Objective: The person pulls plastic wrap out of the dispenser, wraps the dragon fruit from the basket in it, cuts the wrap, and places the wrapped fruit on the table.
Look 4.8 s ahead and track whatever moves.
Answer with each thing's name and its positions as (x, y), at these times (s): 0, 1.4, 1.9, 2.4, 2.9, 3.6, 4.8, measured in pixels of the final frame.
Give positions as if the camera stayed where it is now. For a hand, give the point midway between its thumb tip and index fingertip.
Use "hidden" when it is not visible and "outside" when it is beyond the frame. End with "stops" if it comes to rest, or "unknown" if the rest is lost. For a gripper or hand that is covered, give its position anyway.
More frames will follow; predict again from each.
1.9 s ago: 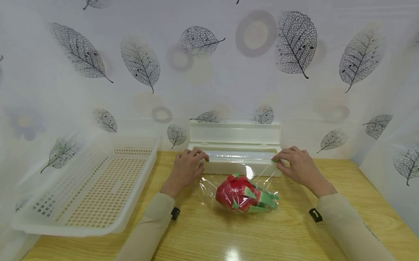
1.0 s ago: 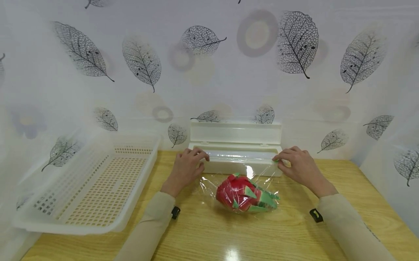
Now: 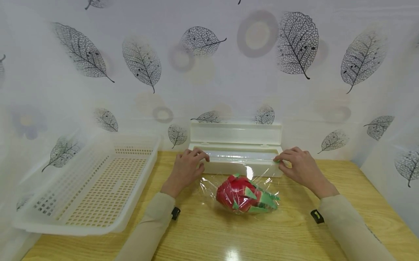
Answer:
left hand: (206, 164) (206, 164) (205, 164) (206, 164) (204, 160) (210, 175) (229, 191)
right hand: (278, 162) (279, 163) (282, 163) (285, 163) (290, 163) (283, 193) (258, 194)

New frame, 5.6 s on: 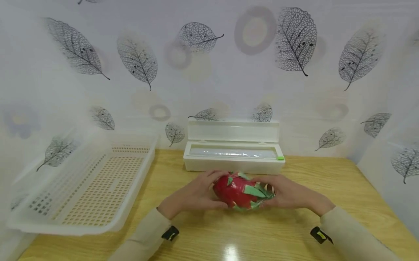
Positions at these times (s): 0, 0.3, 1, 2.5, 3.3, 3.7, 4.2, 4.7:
left hand: (229, 190) (228, 189) (229, 190) (217, 176) (198, 181) (195, 195) (203, 172) (217, 175)
right hand: (253, 196) (256, 198) (266, 186) (256, 177) (233, 185) (228, 183) stops

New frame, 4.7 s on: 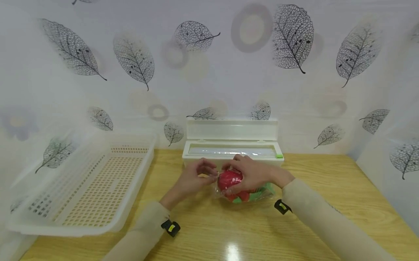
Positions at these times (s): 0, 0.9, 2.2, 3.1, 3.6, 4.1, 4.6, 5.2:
left hand: (216, 174) (219, 183) (213, 183) (212, 183) (212, 183) (210, 182) (213, 185) (211, 186)
right hand: (225, 182) (228, 174) (251, 189) (267, 191) (271, 187) (272, 190) (267, 193) (267, 193)

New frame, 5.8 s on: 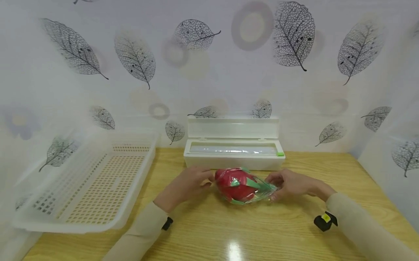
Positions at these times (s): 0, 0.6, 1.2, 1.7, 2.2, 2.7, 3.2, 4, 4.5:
left hand: (213, 184) (216, 174) (225, 177) (242, 185) (236, 183) (236, 184) (237, 185) (246, 184) (238, 180)
right hand: (267, 192) (275, 186) (266, 191) (266, 184) (267, 182) (275, 180) (269, 180) (260, 186) (265, 189)

